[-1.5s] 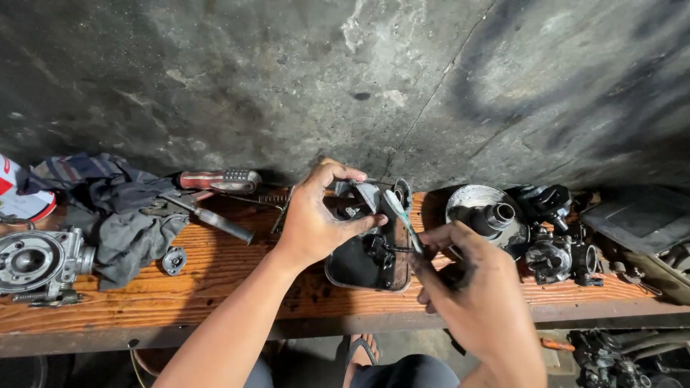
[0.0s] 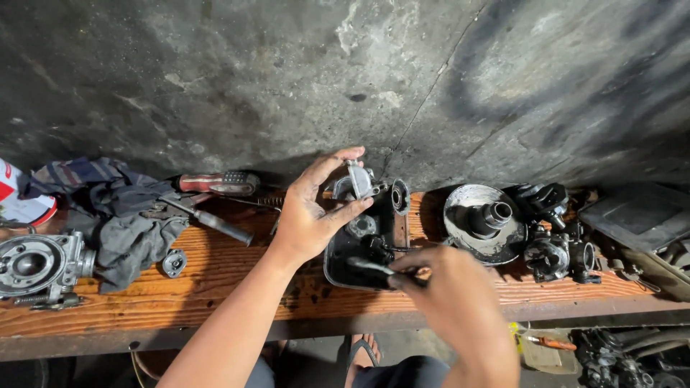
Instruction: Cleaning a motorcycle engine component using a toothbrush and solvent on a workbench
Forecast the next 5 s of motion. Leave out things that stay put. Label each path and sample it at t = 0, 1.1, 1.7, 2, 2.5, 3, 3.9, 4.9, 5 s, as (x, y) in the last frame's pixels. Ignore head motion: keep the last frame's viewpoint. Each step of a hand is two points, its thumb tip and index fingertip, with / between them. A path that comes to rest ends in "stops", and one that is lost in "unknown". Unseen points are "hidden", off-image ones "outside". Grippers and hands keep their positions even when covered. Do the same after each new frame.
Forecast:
green and white toothbrush: (390, 272) (412, 201) (410, 205) (399, 208) (408, 212) (404, 221) (400, 210) (434, 222) (428, 221)
square metal carburetor float bowl: (357, 182) (355, 186) (359, 190) (359, 188) (364, 197) (356, 194) (361, 194) (363, 198) (365, 204)
left hand: (370, 201)/(360, 155) (368, 210)/(359, 154) (369, 215)/(355, 152) (368, 211)/(352, 151) (376, 219)/(363, 158) (374, 214)/(349, 176) (379, 218)/(349, 168) (378, 225)/(369, 165) (377, 226)/(378, 177)
right hand: (395, 278)/(390, 269) (420, 221)/(420, 208) (412, 222)/(415, 208) (405, 223)/(405, 209) (412, 229)/(415, 216) (406, 248)/(409, 235) (395, 232)/(405, 223) (443, 245)/(442, 224) (431, 236)/(433, 215)

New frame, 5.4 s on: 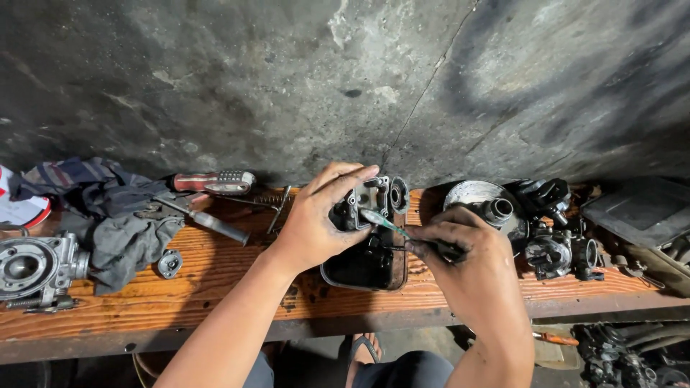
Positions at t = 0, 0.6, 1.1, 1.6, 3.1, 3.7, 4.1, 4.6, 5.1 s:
green and white toothbrush: (401, 232) (392, 229) (418, 249) (389, 262) (431, 227) (419, 250) (385, 268) (407, 218) (422, 214)
square metal carburetor float bowl: (367, 202) (364, 200) (351, 177) (353, 183) (360, 209) (361, 205) (363, 207) (364, 212) (366, 212)
left hand: (372, 226)/(376, 170) (373, 224)/(368, 169) (365, 198)/(345, 146) (369, 202)/(343, 159) (355, 226)/(380, 184) (345, 212)/(362, 180) (346, 220)/(373, 178) (350, 228)/(359, 189) (349, 226)/(368, 184)
right hand: (410, 244)/(411, 234) (401, 245)/(399, 232) (430, 268)/(428, 255) (400, 274)/(390, 261) (439, 244)/(439, 219) (424, 264)/(419, 247) (390, 277)/(383, 258) (412, 230)/(407, 212) (420, 229)/(422, 211)

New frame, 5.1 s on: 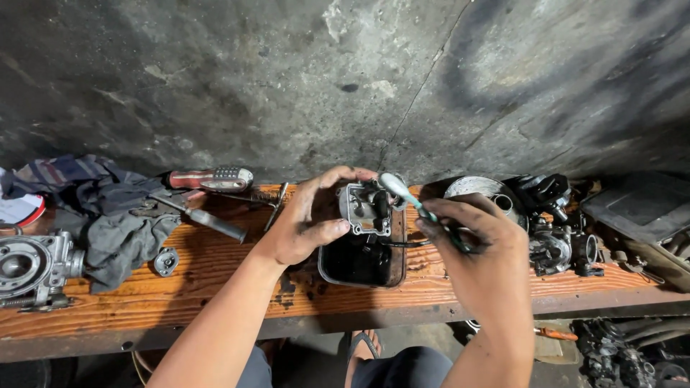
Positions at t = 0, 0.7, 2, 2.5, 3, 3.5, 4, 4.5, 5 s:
green and white toothbrush: (423, 210) (422, 210) (401, 222) (409, 220) (417, 226) (386, 233) (393, 229) (402, 227) (401, 225)
square metal carburetor float bowl: (365, 208) (361, 203) (362, 198) (363, 202) (356, 189) (360, 188) (365, 197) (366, 195) (369, 192)
left hand: (348, 222)/(368, 180) (344, 219)/(365, 173) (365, 219)/(374, 179) (365, 221)/(378, 182) (359, 213)/(360, 168) (359, 214)/(367, 173) (368, 214)/(380, 179) (368, 213)/(375, 156) (356, 195)/(375, 166)
right hand: (420, 225)/(422, 207) (420, 225)/(421, 203) (409, 238)/(402, 216) (421, 233)/(410, 216) (425, 241)/(420, 222) (397, 253)/(388, 227) (408, 249)/(395, 224) (418, 244)/(407, 229) (410, 248)/(404, 225)

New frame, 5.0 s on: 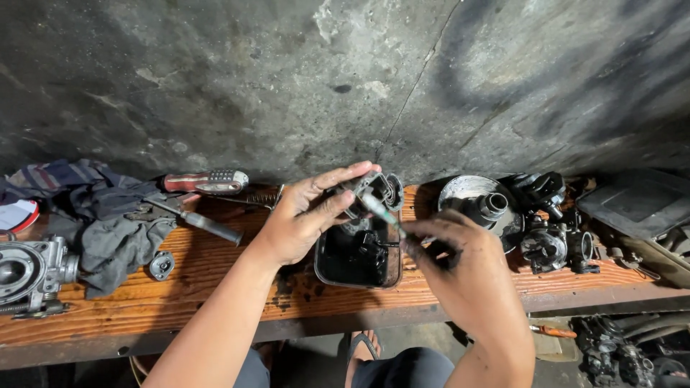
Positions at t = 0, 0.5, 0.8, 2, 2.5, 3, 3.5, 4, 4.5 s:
green and white toothbrush: (397, 226) (406, 239) (380, 264) (413, 223) (404, 238) (379, 268) (423, 256) (418, 213) (414, 220)
square metal carburetor float bowl: (363, 194) (356, 187) (357, 192) (357, 192) (357, 197) (365, 210) (366, 206) (362, 202) (353, 193)
left hand: (351, 197)/(370, 168) (342, 196)/(358, 159) (343, 204)/(362, 167) (349, 209)/(362, 175) (354, 214)/(363, 162) (374, 232)/(372, 198) (376, 228)/(369, 198) (372, 223)/(361, 183) (360, 207)/(353, 176)
right hand: (406, 249)/(399, 226) (416, 256)/(412, 240) (383, 270)/(375, 262) (423, 243)/(421, 221) (414, 253)/(412, 240) (384, 274)/(378, 261) (436, 271)/(428, 259) (429, 235)/(426, 219) (427, 235)/(422, 224)

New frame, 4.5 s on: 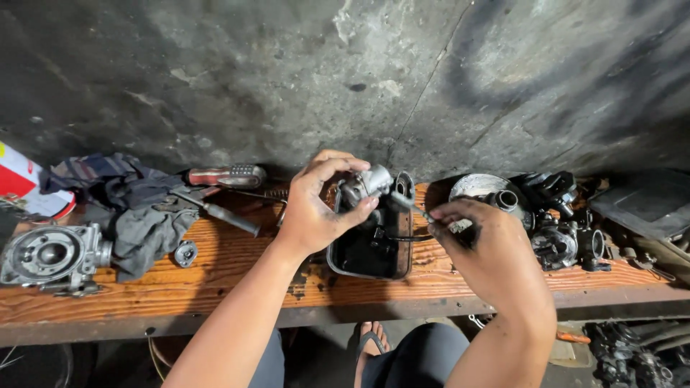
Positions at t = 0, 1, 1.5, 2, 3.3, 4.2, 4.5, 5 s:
green and white toothbrush: (425, 216) (440, 243) (436, 236) (436, 236) (436, 236) (410, 254) (410, 257) (407, 266)
square metal carburetor float bowl: (367, 185) (368, 211) (365, 216) (359, 220) (188, 254) (206, 248) stops
small perforated metal carburetor jet block: hidden hidden hidden hidden (320, 208) hidden hidden (355, 188)
left hand: (373, 199)/(367, 169) (370, 227)/(373, 206) (372, 233)/(370, 213) (360, 241)/(368, 204) (189, 251)/(181, 240) (330, 210)/(359, 197) (332, 208)/(355, 205) (365, 200)/(362, 178)
right hand: (437, 227)/(432, 216) (362, 274)/(363, 258) (368, 281)/(365, 270) (379, 248)/(377, 217) (206, 287)/(193, 233) (410, 255)/(404, 235) (416, 254)/(405, 250) (405, 270)/(402, 254)

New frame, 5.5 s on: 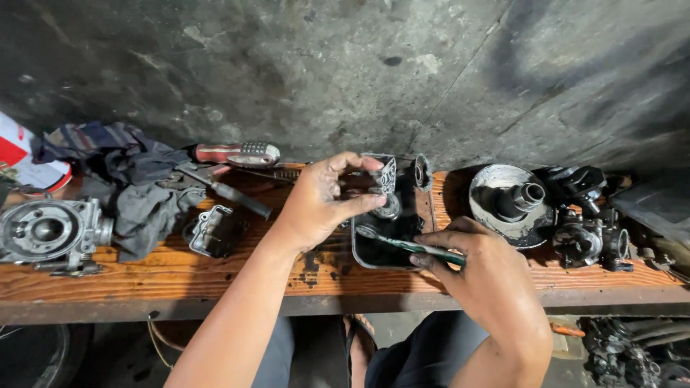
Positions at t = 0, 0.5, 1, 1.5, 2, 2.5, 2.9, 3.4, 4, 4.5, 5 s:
green and white toothbrush: (412, 247) (439, 238) (431, 206) (433, 213) (434, 212) (432, 213) (455, 224) (431, 253) (423, 215) (427, 206) (434, 216)
small perforated metal carburetor jet block: (377, 178) (379, 181) (386, 197) (386, 200) (386, 199) (386, 196) (376, 179) (381, 185) stops
left hand: (383, 202)/(379, 173) (378, 207)/(363, 183) (383, 217)/(385, 168) (385, 223)/(389, 173) (384, 221)/(388, 172) (386, 221)/(391, 170) (379, 202)/(377, 157) (383, 210)/(379, 164) (385, 214)/(387, 164) stops
right hand: (416, 260)/(418, 244) (458, 253)/(452, 233) (444, 223)/(436, 199) (451, 232)/(440, 207) (453, 230)/(441, 204) (454, 232)/(441, 207) (471, 246)/(466, 212) (446, 267)/(434, 246) (451, 229)/(428, 208) (454, 229)/(431, 201) (458, 234)/(439, 209)

